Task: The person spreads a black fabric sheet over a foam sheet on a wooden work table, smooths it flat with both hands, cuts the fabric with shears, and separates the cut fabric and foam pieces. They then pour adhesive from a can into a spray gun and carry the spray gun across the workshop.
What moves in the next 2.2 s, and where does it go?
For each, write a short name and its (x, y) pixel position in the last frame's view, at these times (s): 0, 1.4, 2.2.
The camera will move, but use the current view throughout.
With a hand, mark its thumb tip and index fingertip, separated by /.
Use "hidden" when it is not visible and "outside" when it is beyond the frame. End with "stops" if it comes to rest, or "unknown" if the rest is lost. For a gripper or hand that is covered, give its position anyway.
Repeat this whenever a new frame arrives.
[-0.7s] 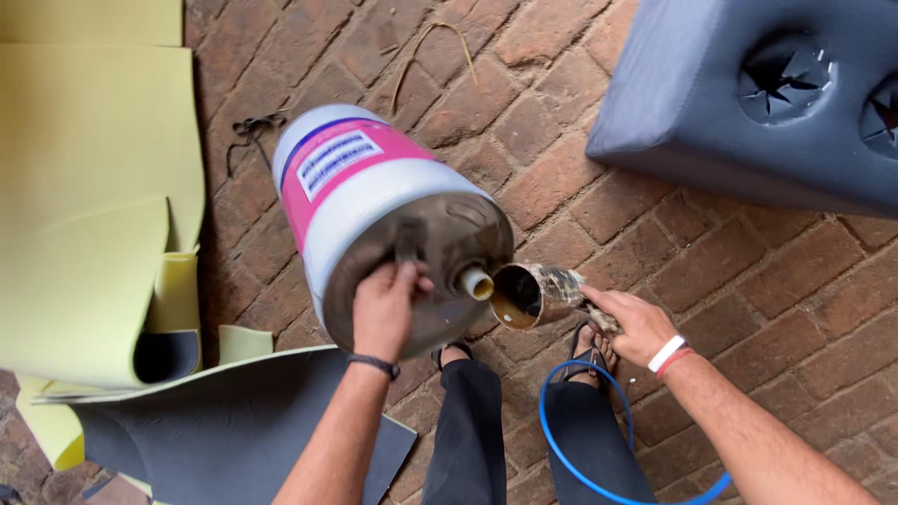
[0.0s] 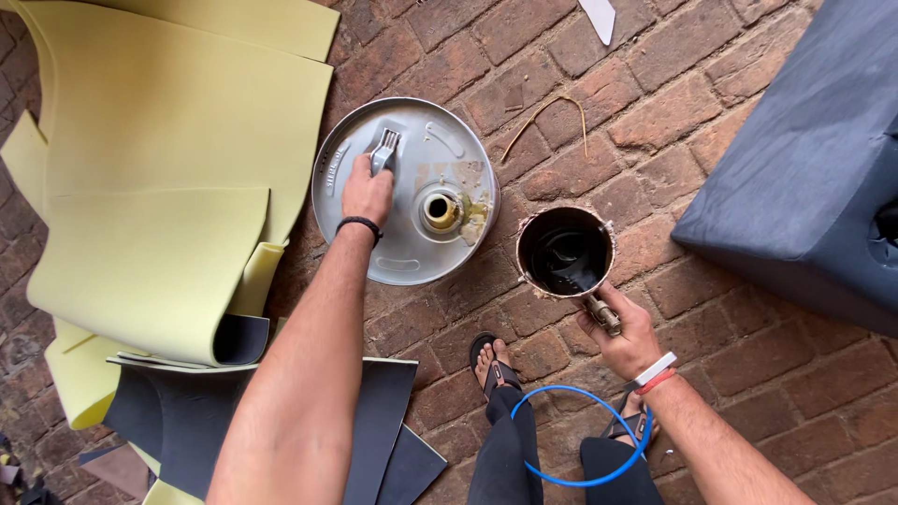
large adhesive can with pink label: (404, 191) (392, 206) (392, 206)
metal spray gun with blue hose: (572, 267) outside outside
left hand: (392, 167)/(374, 150) outside outside
right hand: (579, 318)/(584, 285) outside outside

